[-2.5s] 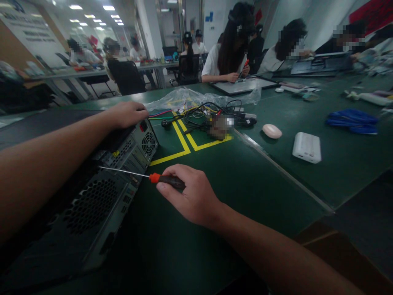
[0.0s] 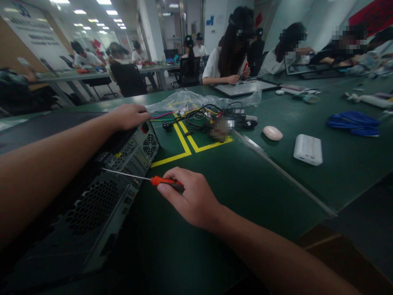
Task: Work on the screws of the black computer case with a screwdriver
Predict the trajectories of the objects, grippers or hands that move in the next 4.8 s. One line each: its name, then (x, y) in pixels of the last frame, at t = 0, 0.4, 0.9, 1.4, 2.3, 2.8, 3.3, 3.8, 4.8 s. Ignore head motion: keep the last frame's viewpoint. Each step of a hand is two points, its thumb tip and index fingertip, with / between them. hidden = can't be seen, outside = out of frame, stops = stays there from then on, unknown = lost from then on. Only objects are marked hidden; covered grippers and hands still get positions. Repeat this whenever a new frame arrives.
right hand: (154, 185)/(161, 186) (157, 193)/(161, 182) (158, 190)/(161, 185) (158, 191)/(162, 185) (158, 191)/(163, 186) (158, 191)/(162, 186) (153, 189)/(159, 187) (161, 192)/(163, 186) (158, 192)/(163, 185)

